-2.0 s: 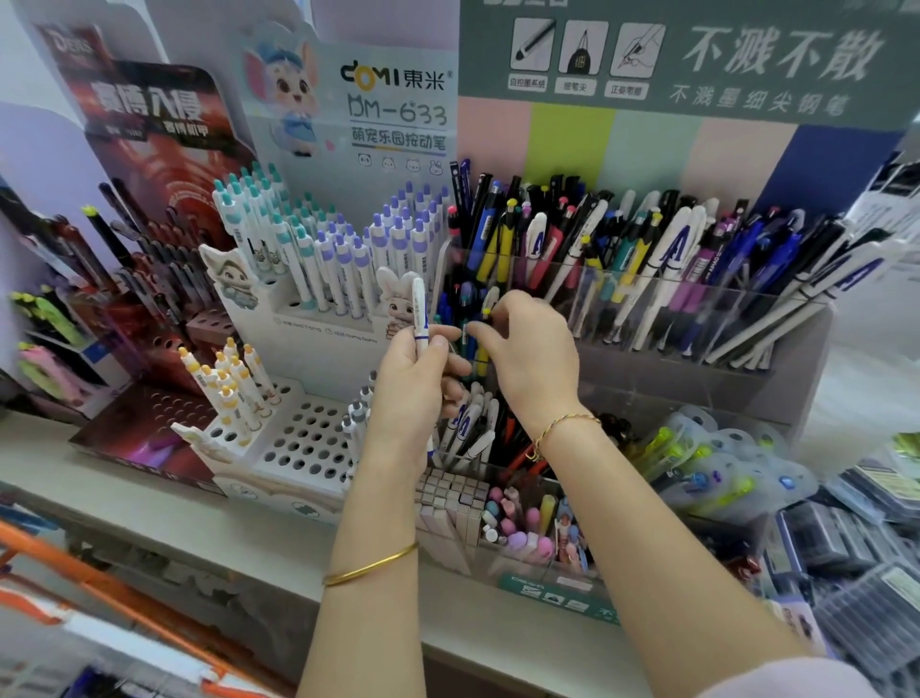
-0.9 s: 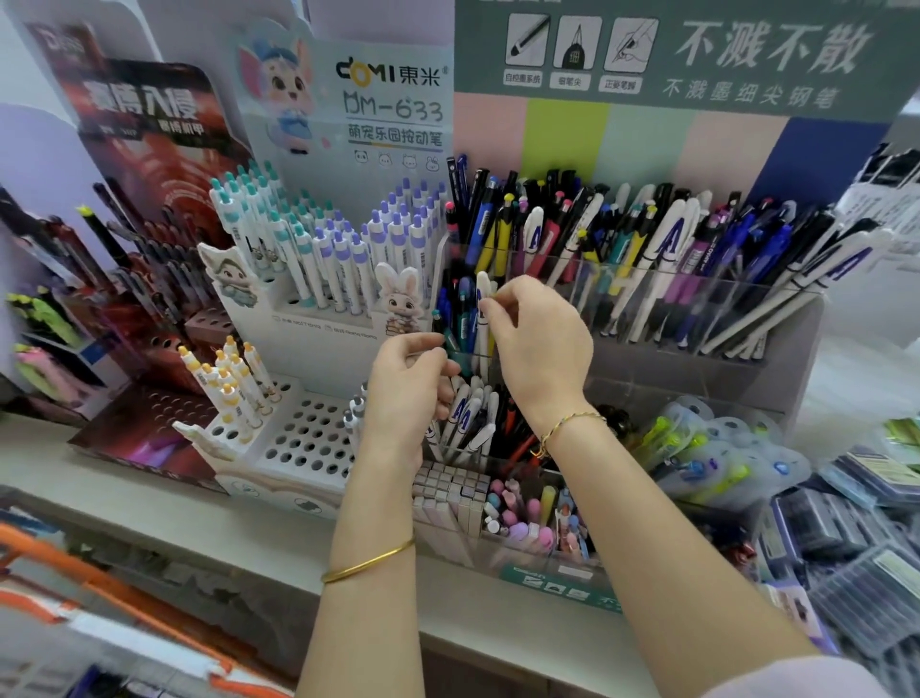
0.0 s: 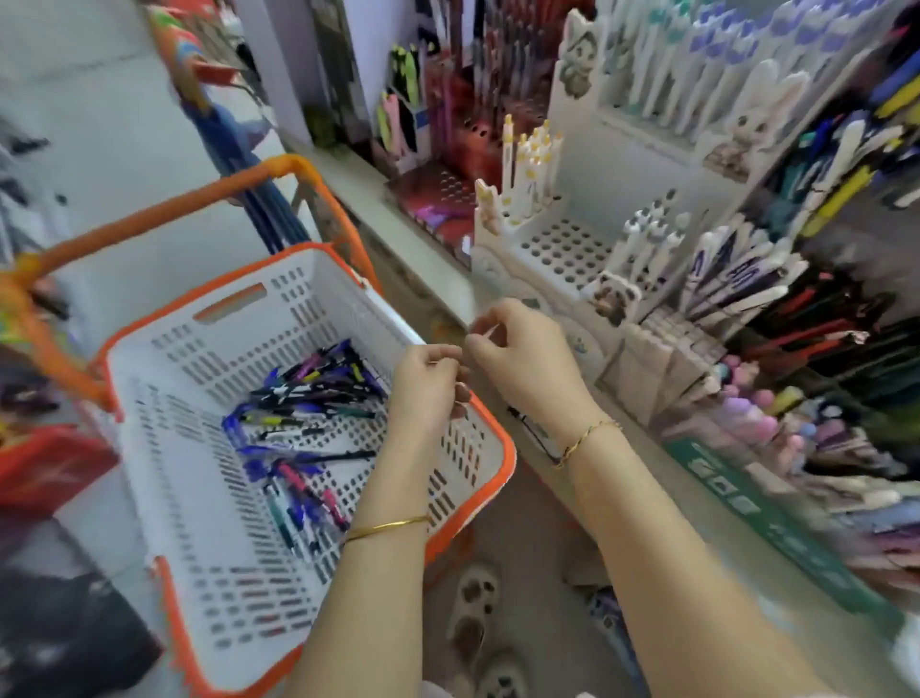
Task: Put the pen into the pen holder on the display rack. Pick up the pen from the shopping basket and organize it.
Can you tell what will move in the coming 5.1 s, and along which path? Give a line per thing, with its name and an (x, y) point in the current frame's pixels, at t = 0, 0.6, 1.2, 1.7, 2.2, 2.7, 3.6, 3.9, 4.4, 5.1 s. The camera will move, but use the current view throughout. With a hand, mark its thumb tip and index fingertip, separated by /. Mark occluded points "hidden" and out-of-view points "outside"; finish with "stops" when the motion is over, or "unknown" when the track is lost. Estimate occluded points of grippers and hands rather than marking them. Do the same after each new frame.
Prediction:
bunch of assorted pens: (309, 389) (309, 389) (309, 389) (323, 393) (322, 401) (292, 410) (298, 398) (287, 390) (301, 393) (245, 424)
left hand: (448, 365)/(464, 351) (323, 399)/(294, 385) (338, 404)/(306, 358) (345, 415)/(327, 374) (341, 407)/(328, 391) (307, 384)/(304, 388) (320, 377)/(281, 369) (315, 375)/(291, 372) (323, 374)/(325, 371) (274, 395)/(253, 402)
right hand: (473, 332)/(471, 332) (352, 393)/(349, 393) (353, 404)/(346, 402) (360, 407)/(355, 407) (361, 408)/(354, 407) (347, 394)/(337, 396) (361, 418)/(344, 415) (354, 410)/(339, 408) (361, 385)/(347, 382) (329, 478)/(326, 487)

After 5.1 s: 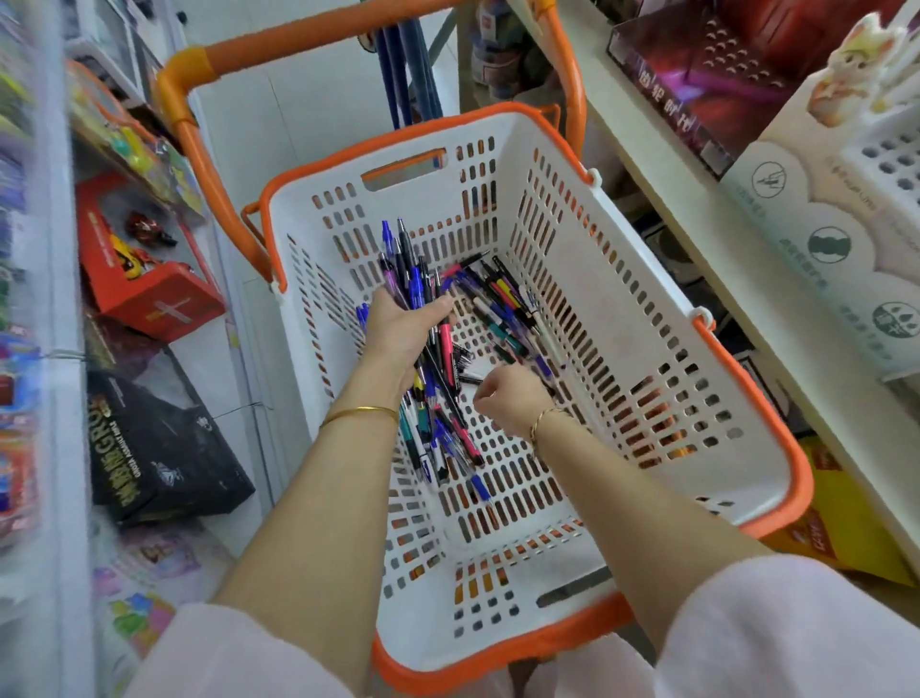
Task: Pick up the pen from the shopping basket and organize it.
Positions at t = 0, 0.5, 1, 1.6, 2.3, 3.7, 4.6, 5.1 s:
bunch of assorted pens: (421, 317) (441, 333) (684, 218) hidden hidden hidden hidden hidden
pink and black pen: (466, 440) (573, 366) (888, 147) hidden hidden hidden hidden hidden
left hand: (461, 291)/(419, 290) (485, 314)/(445, 304) (756, 217)/(736, 178) unknown
right hand: (486, 398)/(479, 408) (475, 439)/(480, 433) (908, 166)/outside unknown

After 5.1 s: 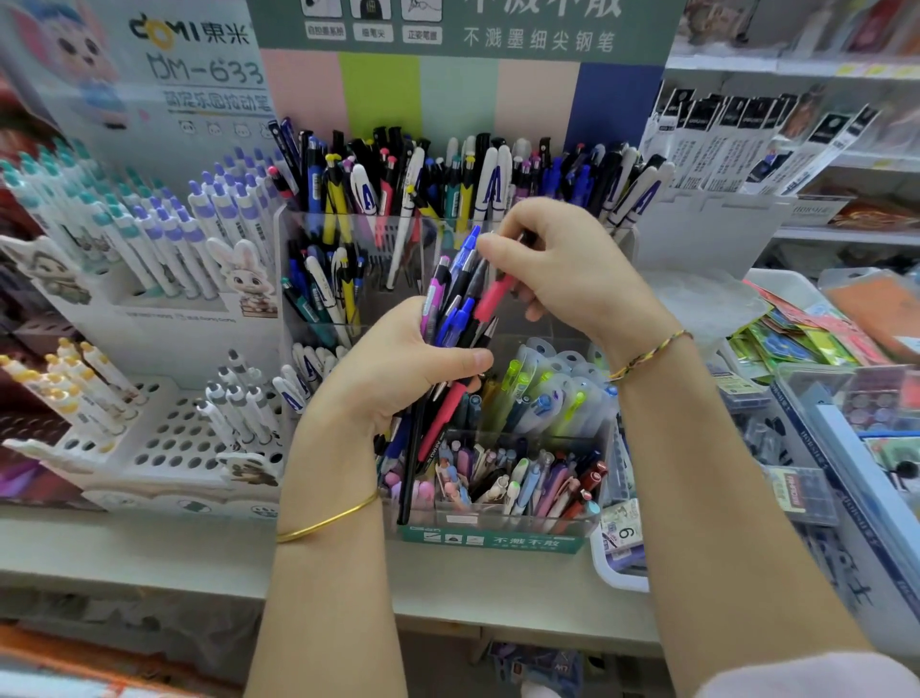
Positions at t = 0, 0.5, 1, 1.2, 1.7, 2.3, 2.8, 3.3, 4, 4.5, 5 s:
bunch of assorted pens: (441, 360) (445, 372) (442, 383) (448, 395) (463, 416) (462, 392) (444, 362) (441, 358) (436, 343) (428, 335) (411, 333)
pink and black pen: (494, 295) (502, 289) (491, 282) (490, 284) (496, 280) (538, 276) (551, 289) (543, 290) (538, 280) (528, 284) (506, 282)
left hand: (485, 357)/(475, 336) (497, 358)/(500, 339) (497, 346)/(498, 341) (483, 319)/(497, 340) (479, 323)/(511, 345) (438, 285)/(478, 310) (461, 295)/(441, 299) (455, 288)/(437, 296) (461, 282)/(445, 279) (451, 275)/(427, 276) (432, 275)/(414, 275)
right hand: (481, 239)/(496, 254) (473, 291)/(486, 273) (466, 318)/(474, 291) (467, 310)/(474, 288) (474, 297)/(479, 276) (512, 277)/(534, 260) (520, 287)/(549, 275) (513, 281)/(540, 277) (508, 273)/(535, 271) (526, 262)/(490, 266) (514, 273)/(541, 266)

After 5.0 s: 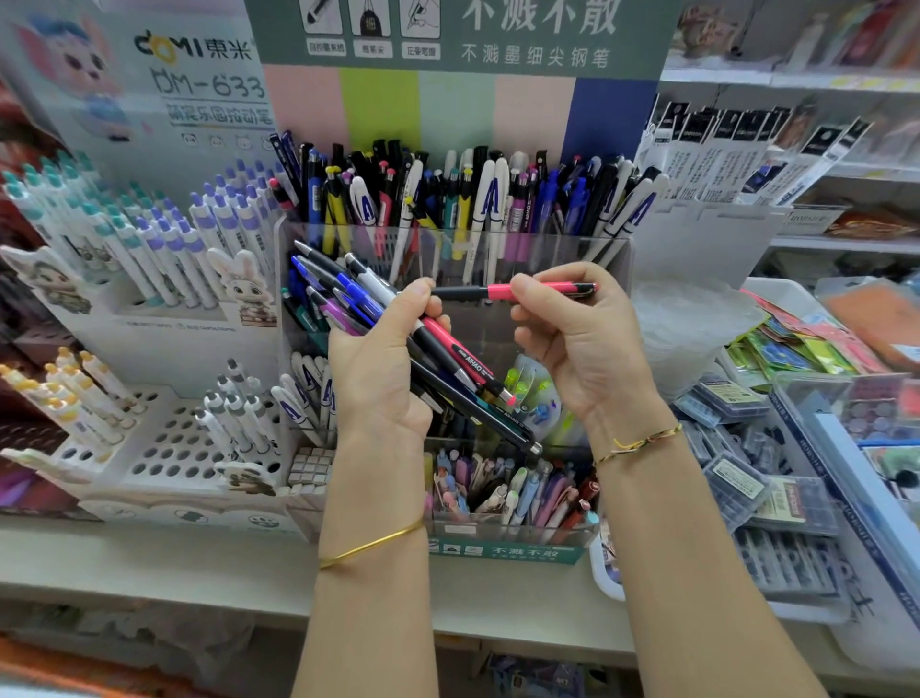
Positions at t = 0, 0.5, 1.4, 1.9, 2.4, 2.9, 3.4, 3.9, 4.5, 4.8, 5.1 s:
bunch of assorted pens: (410, 343) (395, 342) (391, 339) (392, 345) (394, 339) (399, 343) (395, 345) (385, 352) (375, 388) (362, 385) (367, 381)
pink and black pen: (503, 292) (479, 309) (465, 313) (463, 318) (468, 321) (464, 313) (456, 316) (459, 323) (445, 358) (438, 355) (458, 308)
left hand: (430, 285)/(412, 285) (421, 285)/(400, 287) (413, 281)/(398, 280) (408, 293)/(399, 284) (415, 289)/(392, 283) (421, 288)/(416, 279) (415, 284)/(404, 283) (411, 293)/(394, 292) (383, 327)/(377, 327) (374, 323)/(375, 317) (387, 323)/(389, 314)
right hand: (511, 284)/(538, 277) (482, 319)/(497, 301) (466, 318)/(460, 325) (458, 331)/(470, 323) (463, 307)/(456, 323) (465, 298)/(454, 325) (452, 314)/(452, 319) (448, 328)/(445, 321) (475, 374)/(417, 337) (445, 387)/(403, 334) (436, 312)/(425, 322)

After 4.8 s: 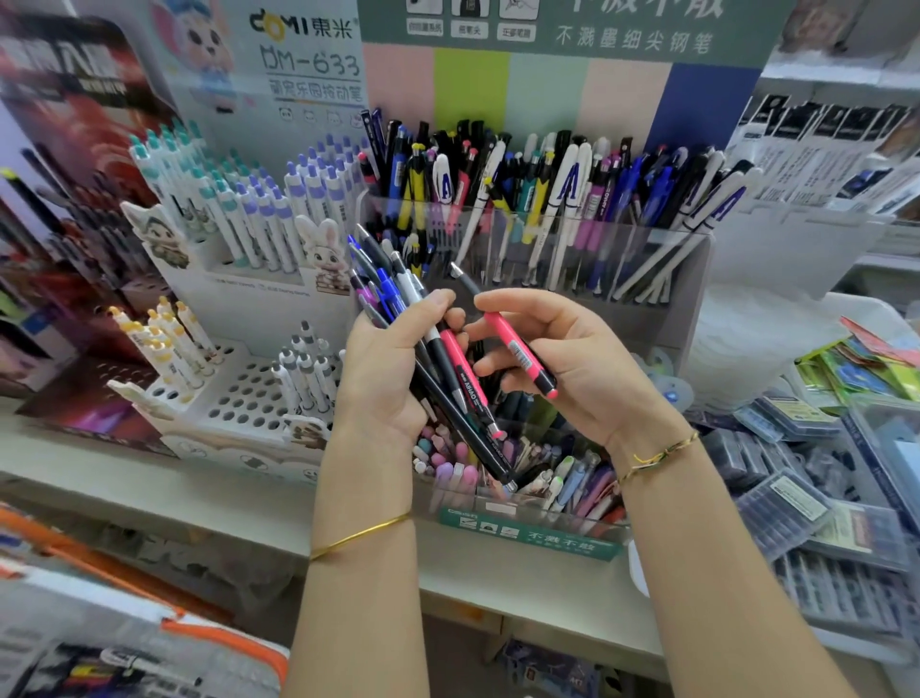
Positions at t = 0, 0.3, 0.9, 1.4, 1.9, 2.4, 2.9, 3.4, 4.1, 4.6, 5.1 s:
bunch of assorted pens: (428, 353) (434, 350) (446, 343) (446, 347) (447, 350) (452, 356) (473, 355) (492, 378) (493, 394) (467, 391) (433, 374)
pink and black pen: (505, 331) (530, 287) (525, 311) (501, 330) (489, 337) (491, 342) (568, 263) (568, 312) (606, 290) (629, 289) (600, 270)
left hand: (447, 294)/(446, 290) (458, 296)/(460, 288) (474, 293)/(478, 291) (474, 289)/(454, 293) (460, 283)/(482, 298) (464, 285)/(484, 298) (504, 284)/(495, 295) (544, 326)/(541, 325) (534, 344)/(531, 345) (503, 328)/(497, 327) (472, 340)/(454, 321)
right hand: (507, 363)/(474, 308) (508, 288)/(496, 298) (514, 323)/(486, 289) (534, 340)/(485, 310) (508, 351)/(460, 326) (501, 331)/(459, 322) (546, 260)/(545, 294) (506, 296)/(525, 326) (557, 273)/(568, 287) (576, 262)/(585, 288) (549, 281)/(598, 301)

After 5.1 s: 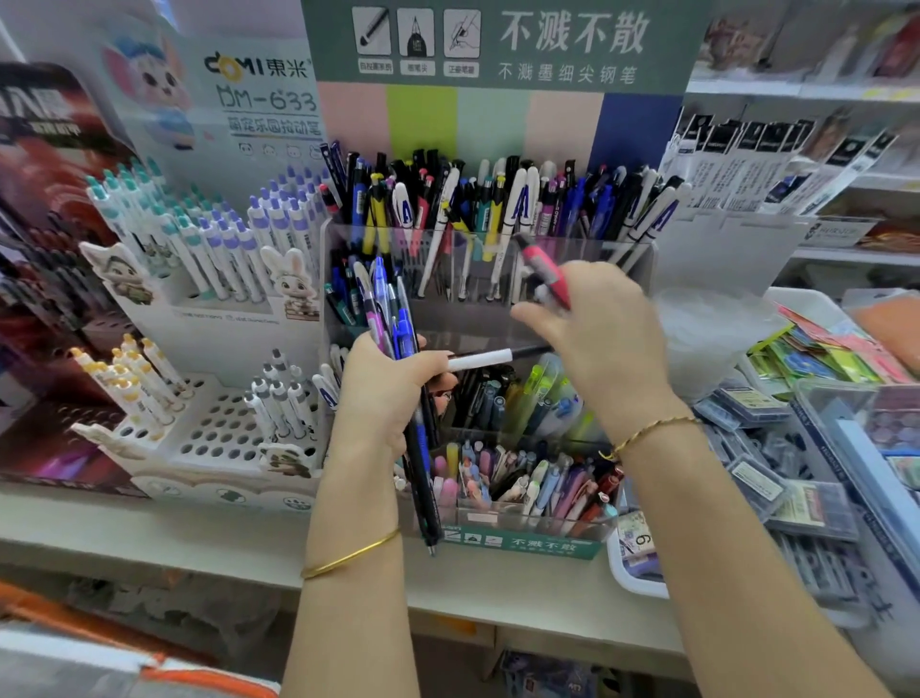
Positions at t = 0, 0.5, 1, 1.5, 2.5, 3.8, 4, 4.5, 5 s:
bunch of assorted pens: (405, 391) (424, 398) (465, 403) (417, 374) (446, 374) (420, 351) (422, 346) (437, 358) (456, 373)
pink and black pen: (553, 284) (540, 317) (554, 301) (612, 293) (533, 307) (518, 340) (534, 324) (556, 296) (580, 251)
left hand: (441, 357)/(423, 340) (457, 334)/(445, 342) (517, 357)/(523, 356) (435, 312)/(431, 317) (436, 283)/(456, 319) (381, 270)/(415, 296) (401, 251)/(420, 296) (450, 303)/(445, 304) (473, 302)/(478, 318)
right hand: (508, 296)/(554, 312) (498, 339)/(518, 354) (496, 304)/(512, 318) (557, 284)/(564, 300) (467, 332)/(481, 345) (454, 376)/(470, 371) (466, 357)/(482, 357) (486, 343)/(485, 320) (508, 265)/(516, 280)

